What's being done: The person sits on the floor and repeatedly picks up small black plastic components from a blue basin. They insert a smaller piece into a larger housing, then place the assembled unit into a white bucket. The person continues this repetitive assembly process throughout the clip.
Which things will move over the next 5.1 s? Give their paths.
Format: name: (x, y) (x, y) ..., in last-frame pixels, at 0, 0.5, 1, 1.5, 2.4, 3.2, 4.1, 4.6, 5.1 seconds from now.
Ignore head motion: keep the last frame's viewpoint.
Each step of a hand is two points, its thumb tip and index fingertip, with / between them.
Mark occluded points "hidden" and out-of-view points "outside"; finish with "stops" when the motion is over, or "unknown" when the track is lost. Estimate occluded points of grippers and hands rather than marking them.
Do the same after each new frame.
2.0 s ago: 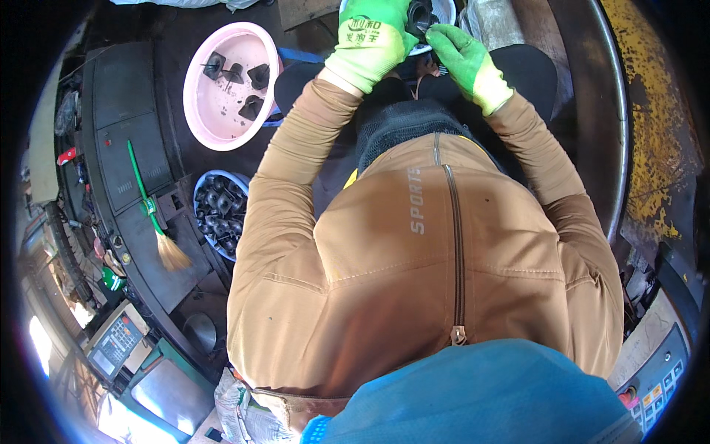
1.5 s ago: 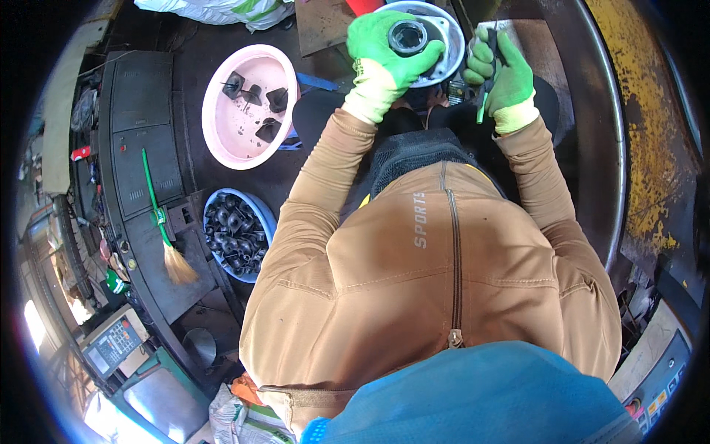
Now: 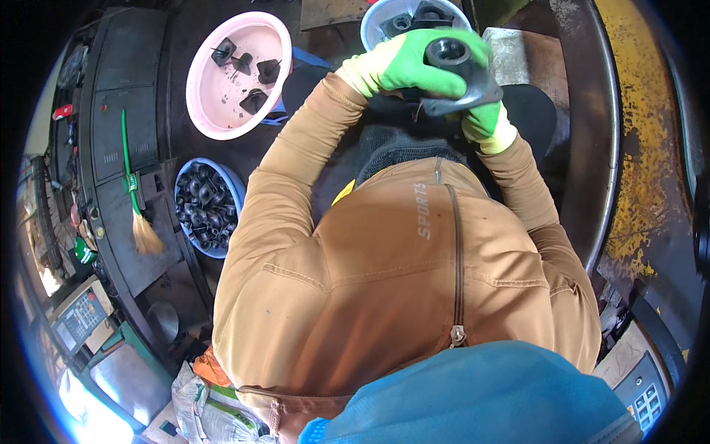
black plastic horn-shaped housing: (455, 72) (472, 62) (463, 72) (475, 66) (474, 50) (465, 86) (472, 61) (461, 106) (363, 4)
left hand: (464, 94)/(476, 63) (491, 82)/(480, 38) (472, 95)/(483, 62) (495, 90)/(484, 44) (489, 70)/(485, 20) (474, 113)/(489, 80) (489, 80)/(482, 38) (458, 135)/(484, 102) (344, 1)/outside
right hand: (435, 86)/(433, 55) (444, 73)/(449, 45) (436, 102)/(434, 66) (443, 81)/(452, 49) (448, 62)/(455, 28) (437, 115)/(434, 74) (448, 65)/(454, 32) (440, 134)/(426, 85) (506, 38)/(483, 37)

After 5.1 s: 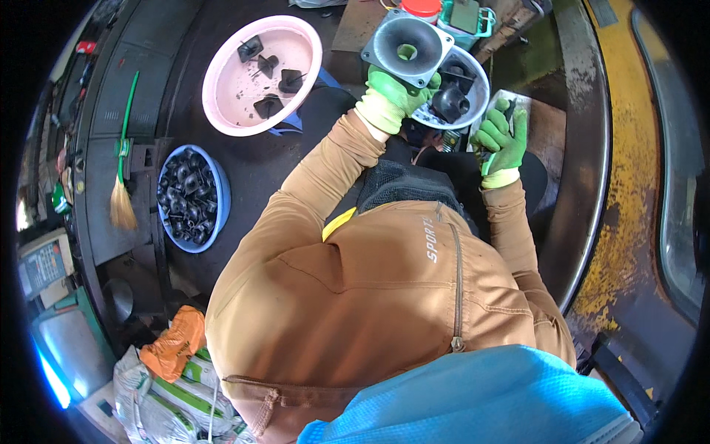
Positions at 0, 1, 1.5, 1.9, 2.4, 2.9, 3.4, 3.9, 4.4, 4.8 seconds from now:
black plastic horn-shaped housing: (407, 50) (268, 207) hidden hidden hidden hidden hidden hidden hidden hidden
black plastic horn-shaped housing: (449, 103) (449, 103) (449, 103) (449, 103) (452, 105) (463, 87) (485, 122) (474, 157) (493, 126) (489, 131)
small trimming knife with green handle: (509, 120) (501, 130) (501, 134) (494, 137) (492, 131) hidden hidden hidden hidden hidden
left hand: (391, 41)/(412, 42) (255, 208)/(257, 205) (237, 191)/(234, 186) (294, 143)/(295, 145) (452, 108)/(451, 90) (472, 104)/(470, 72) (498, 141)/(501, 105) (471, 184)/(495, 164) (505, 145)/(508, 103) (498, 152)/(505, 114)
right hand: (521, 112)/(502, 107) (503, 102)/(493, 108) (505, 109)/(493, 110) (502, 115)/(491, 117) (505, 116)/(489, 112) (471, 113)/(469, 104) (461, 122)/(463, 96) (450, 172)/(448, 137) (474, 124)/(489, 96) (460, 135)/(472, 107)

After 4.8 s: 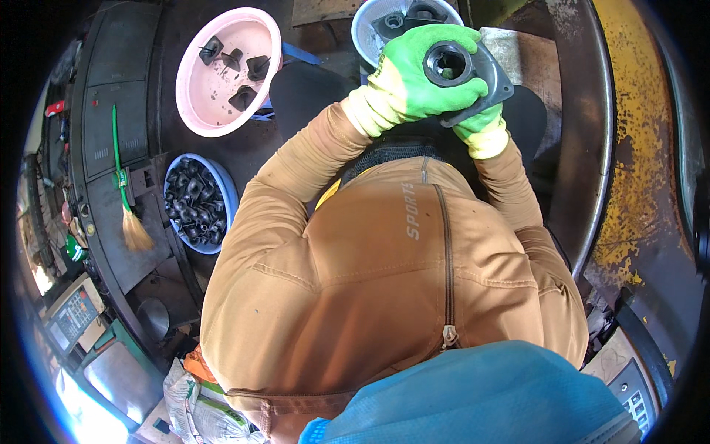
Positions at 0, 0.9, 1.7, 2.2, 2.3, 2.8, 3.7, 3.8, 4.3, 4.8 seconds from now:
black plastic horn-shaped housing: (458, 71) (445, 107) (464, 76) (453, 108) (447, 121) (471, 54) (441, 123) (438, 116) (399, 30) (418, 49)
small trimming knife with green handle: hidden hidden hidden hidden hidden hidden hidden hidden (494, 81) (436, 38)
left hand: (475, 93)/(474, 48) (442, 134)/(475, 110) (480, 100)/(478, 57) (448, 140)/(481, 112) (434, 151)/(476, 128) (500, 80)/(474, 16) (430, 158)/(476, 124) (418, 149)/(471, 122) (413, 35)/(409, 10) (429, 64)/(421, 39)
right hand: (429, 82)/(435, 48) (431, 128)/(415, 89) (435, 85)/(437, 52) (434, 135)/(420, 97) (428, 127)/(417, 95) (429, 67)/(450, 25) (427, 139)/(412, 102) (440, 118)/(407, 120) (505, 59)/(485, 51) (448, 55)/(437, 32)

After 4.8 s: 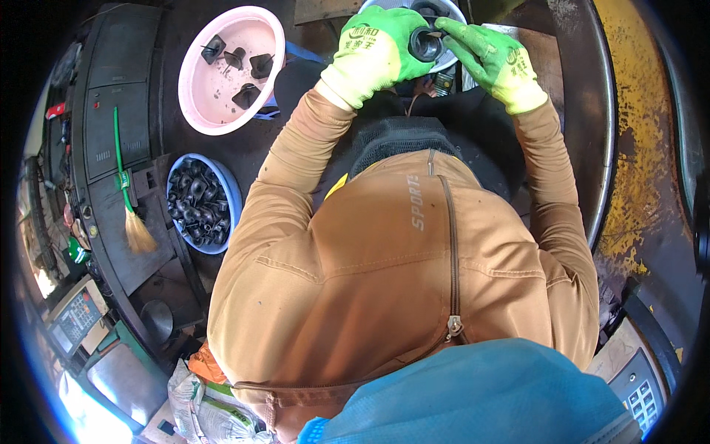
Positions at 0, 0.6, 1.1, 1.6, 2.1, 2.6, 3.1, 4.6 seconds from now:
black plastic horn-shaped housing: (425, 43) (423, 34) (422, 18) outside (408, 12) (366, 2) (266, 37) hidden
small trimming knife with green handle: (440, 33) (436, 39) (426, 33) (449, 91) (500, 72) (471, 67) (455, 62) (501, 72)
left hand: (435, 59)/(427, 34) (426, 36)/(426, 19) (416, 21)/outside (417, 19)/outside (434, 23)/outside (389, 12)/outside (281, 34)/(266, 24) (281, 109)/(286, 108)
right hand: (453, 49)/(442, 28) (446, 61)/(436, 35) (420, 54)/(420, 32) (429, 28)/(417, 40) (516, 32)/(504, 32) (478, 36)/(464, 40) (452, 27)/(441, 34) (503, 49)/(495, 51)

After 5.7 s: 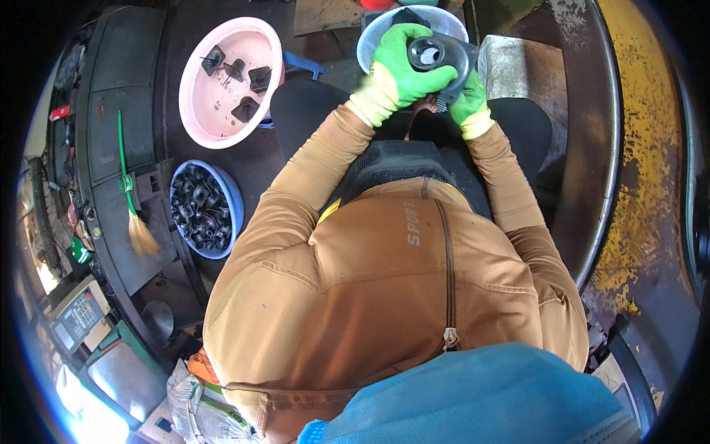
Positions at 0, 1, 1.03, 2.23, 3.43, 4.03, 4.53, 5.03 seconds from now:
black plastic horn-shaped housing: (435, 60) (457, 117) (456, 118) (458, 110) (459, 97) (446, 160) (459, 82) (452, 125)
left hand: (452, 76)/(427, 31) (467, 140)/(479, 104) (463, 145)/(479, 111) (470, 134)/(481, 90) (480, 122)/(478, 76) (429, 198)/(469, 168) (480, 105)/(470, 56) (467, 155)/(481, 115)
right hand: (448, 75)/(439, 59) (432, 144)/(429, 104) (433, 147)/(429, 108) (431, 133)/(437, 91) (466, 89)/(458, 60) (420, 145)/(420, 93) (441, 83)/(445, 49) (421, 145)/(423, 103)

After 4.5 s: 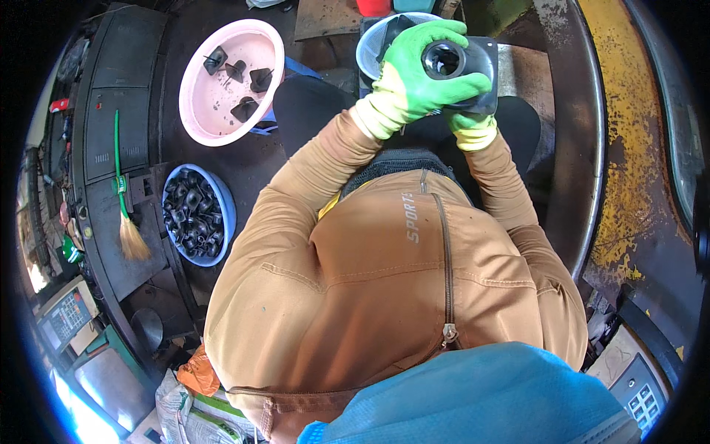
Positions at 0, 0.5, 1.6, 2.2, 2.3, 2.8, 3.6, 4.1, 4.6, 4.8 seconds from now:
black plastic horn-shaped housing: (455, 67) (451, 99) (424, 71) (442, 97) (429, 105) (407, 74) (406, 66) (409, 59) (414, 45) (415, 46)
small trimming knife with green handle: hidden hidden (500, 66) (475, 63) (470, 63) (446, 62) (436, 65) (434, 66) (450, 123) (454, 143)
left hand: (474, 87)/(463, 45) (466, 126)/(476, 89) (436, 100)/(435, 57) (384, 42)/(402, 13) (420, 58)/(446, 52) (393, 27)/(425, 31) (392, 26)/(415, 14) (399, 26)/(416, 5) (426, 44)/outside (432, 63)/outside
right hand: (437, 72)/(440, 43) (421, 125)/(423, 87) (482, 69)/(478, 64) (464, 69)/(450, 54) (447, 86)/(438, 68) (452, 81)/(449, 61) (439, 80)/(434, 64) (434, 80)/(427, 63) (436, 71)/(417, 81) (441, 76)/(420, 88)

